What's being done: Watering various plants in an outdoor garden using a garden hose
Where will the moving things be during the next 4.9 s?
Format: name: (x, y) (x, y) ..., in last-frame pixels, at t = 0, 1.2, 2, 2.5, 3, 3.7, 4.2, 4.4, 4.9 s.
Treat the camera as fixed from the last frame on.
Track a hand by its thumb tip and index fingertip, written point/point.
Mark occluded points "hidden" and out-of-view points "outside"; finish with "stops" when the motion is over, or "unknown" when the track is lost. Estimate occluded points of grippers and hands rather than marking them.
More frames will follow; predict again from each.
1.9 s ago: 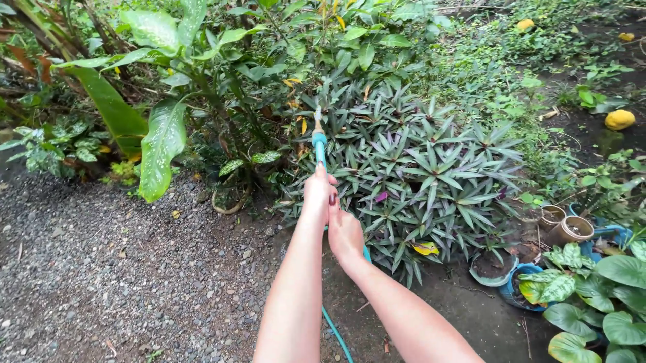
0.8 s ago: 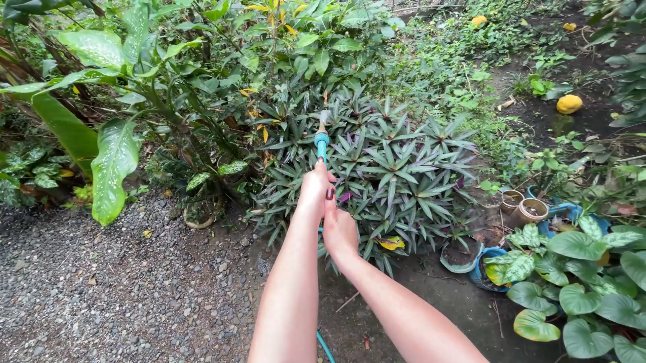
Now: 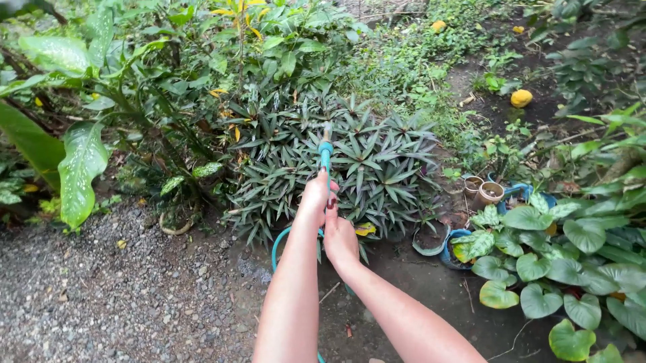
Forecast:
teal garden hose with brass nozzle: (325, 160) (433, 155) (430, 204) (404, 214) (357, 233) (306, 228) (307, 228) (307, 230) (313, 254)
left hand: (321, 172)/(336, 190) (420, 163)/(436, 180) (414, 210)/(424, 229) (397, 223)/(409, 244) (356, 242)/(371, 259) (311, 235)/(331, 249) (316, 235)/(336, 249) (315, 237)/(335, 251) (320, 267)/(336, 283)
right hand: (332, 206)/(320, 239) (458, 195)/(441, 243) (439, 245)/(423, 289) (418, 258)/(402, 293) (381, 274)/(372, 312) (342, 268)/(339, 305) (338, 266)/(339, 300) (335, 266)/(335, 305) (324, 272)/(325, 297)

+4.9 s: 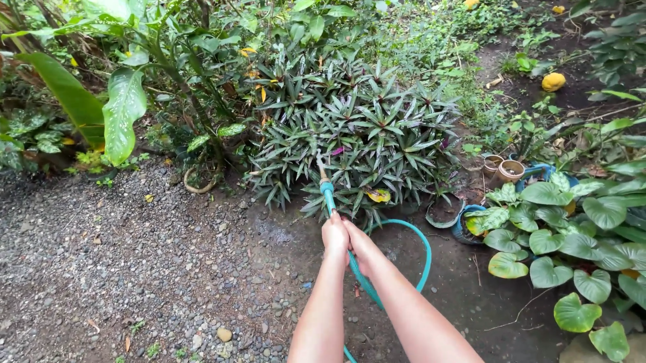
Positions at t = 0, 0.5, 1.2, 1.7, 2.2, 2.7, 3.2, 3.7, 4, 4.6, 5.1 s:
teal garden hose with brass nozzle: (330, 201) (354, 225) (363, 219) (353, 221) (389, 224) (424, 234) (488, 269) (508, 295) (511, 291) (544, 290) (593, 307)
left hand: (336, 212)/(349, 229) (356, 239)/(369, 252) (363, 231)/(375, 244) (354, 232)/(363, 245) (387, 236)/(394, 252) (419, 247)/(422, 263) (479, 284)/(481, 301) (495, 306)/(495, 328) (496, 301)/(498, 324) (526, 298)/(523, 320) (576, 322)/(553, 329)
right hand: (339, 217)/(338, 241) (366, 237)/(362, 259) (368, 232)/(362, 252) (354, 231)/(348, 250) (387, 238)/(377, 255) (419, 248)/(406, 263) (481, 287)/(461, 302) (512, 309)/(485, 319) (520, 306)/(492, 317) (554, 305)/(520, 312) (595, 313)/(554, 318)

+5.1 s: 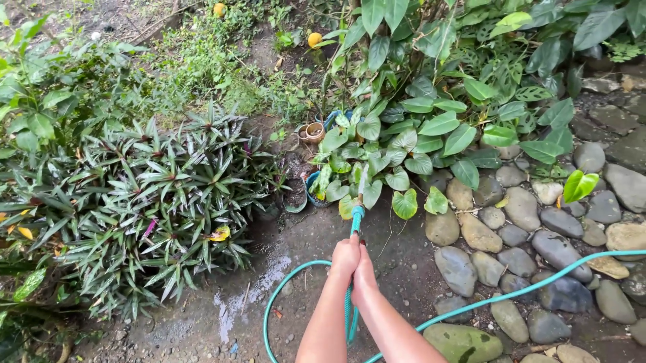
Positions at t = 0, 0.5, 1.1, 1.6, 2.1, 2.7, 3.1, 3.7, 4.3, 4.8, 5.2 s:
teal garden hose with brass nozzle: (356, 223) (366, 210) (373, 209) (385, 208) (395, 203) (397, 167) (392, 145) (386, 128) (404, 62) (431, 30) (454, 3)
left hand: (361, 237)/(360, 249) (372, 224)/(372, 237) (378, 221)/(380, 234) (391, 220)/(395, 232) (402, 213)/(409, 228) (408, 180)/(409, 199) (402, 160)/(405, 178) (393, 143)/(395, 158) (413, 80)/(411, 109) (437, 53)/(438, 88) (455, 31)/(454, 67)
right hand: (340, 237)/(334, 254) (356, 226)/(349, 242) (365, 223)/(358, 237) (384, 217)/(375, 233) (394, 213)/(387, 228) (398, 181)/(389, 199) (396, 163)/(386, 182) (390, 146)/(381, 165) (409, 91)/(392, 114) (432, 60)/(407, 86) (461, 38)/(429, 66)

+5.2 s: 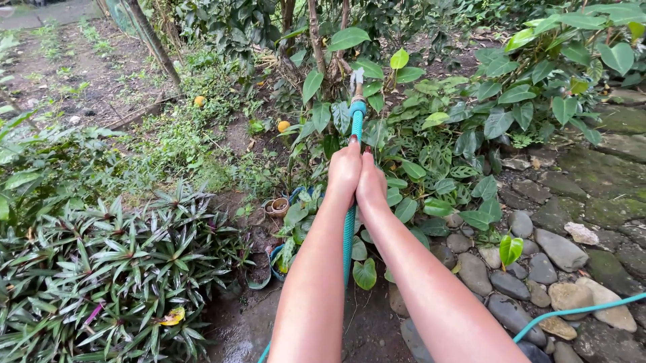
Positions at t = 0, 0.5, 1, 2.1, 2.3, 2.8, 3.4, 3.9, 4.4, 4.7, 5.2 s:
teal garden hose with brass nozzle: (356, 124) (366, 121) (356, 134) (345, 177) (344, 189) (330, 212) (294, 219) (273, 225) (267, 228) (261, 241) (245, 245)
left hand: (360, 141)/(367, 163) (370, 138)/(379, 157) (360, 154)/(367, 173) (344, 189)/(352, 206) (343, 201)/(352, 217) (331, 221)/(341, 236) (298, 231)/(310, 246) (278, 239)/(292, 253) (269, 240)/(284, 253) (264, 251)/(279, 264) (253, 258)/(267, 271)
right hand: (359, 148)/(346, 163) (369, 148)/(357, 164) (355, 158)/(342, 176) (344, 196)/(337, 211) (345, 209)/(337, 224) (332, 231)/(325, 246) (300, 238)/(296, 253) (280, 244)/(276, 260) (272, 246)/(269, 265) (267, 259)/(266, 276) (252, 263)/(252, 282)

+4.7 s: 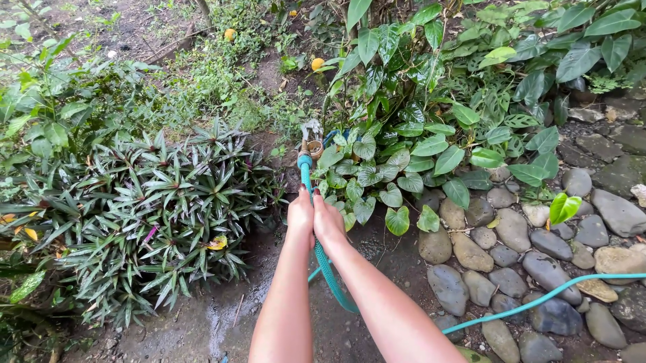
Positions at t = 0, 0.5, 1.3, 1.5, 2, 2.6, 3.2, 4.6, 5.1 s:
teal garden hose with brass nozzle: (305, 175) (289, 179) (307, 209) (313, 211) (341, 213) (347, 206) (378, 197) (385, 111) (390, 111)
left hand: (308, 186)/(320, 201) (296, 192)/(308, 206) (304, 216)/(312, 231) (311, 219)/(316, 234) (339, 223)/(339, 239) (354, 219)/(352, 234) (374, 206)/(371, 222) (384, 119)/(382, 137) (388, 115)/(387, 133)
right hand: (313, 193)/(309, 211) (297, 196)/(295, 215) (310, 226)/(305, 242) (315, 228)/(310, 243) (337, 228)/(330, 246) (349, 222)/(341, 242) (377, 214)/(364, 229) (379, 120)/(371, 139) (384, 123)/(378, 139)

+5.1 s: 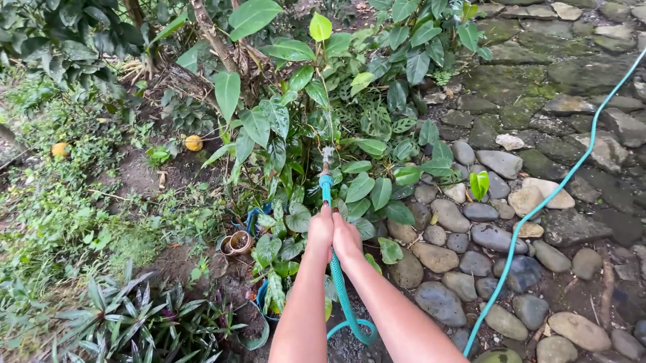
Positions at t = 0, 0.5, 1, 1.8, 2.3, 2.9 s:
teal garden hose with brass nozzle: (326, 194) (330, 196) (337, 195) (336, 199) (323, 213) (285, 141)
left hand: (328, 201)/(332, 214) (334, 205)/(338, 218) (341, 202)/(347, 214) (332, 199)/(340, 212) (315, 207)/(323, 219) (292, 163)/(303, 178)
right hand: (330, 213)/(327, 227) (336, 216)/(335, 230) (341, 213)/(340, 230) (335, 214)/(337, 234) (320, 225)/(320, 247) (291, 165)/(284, 180)

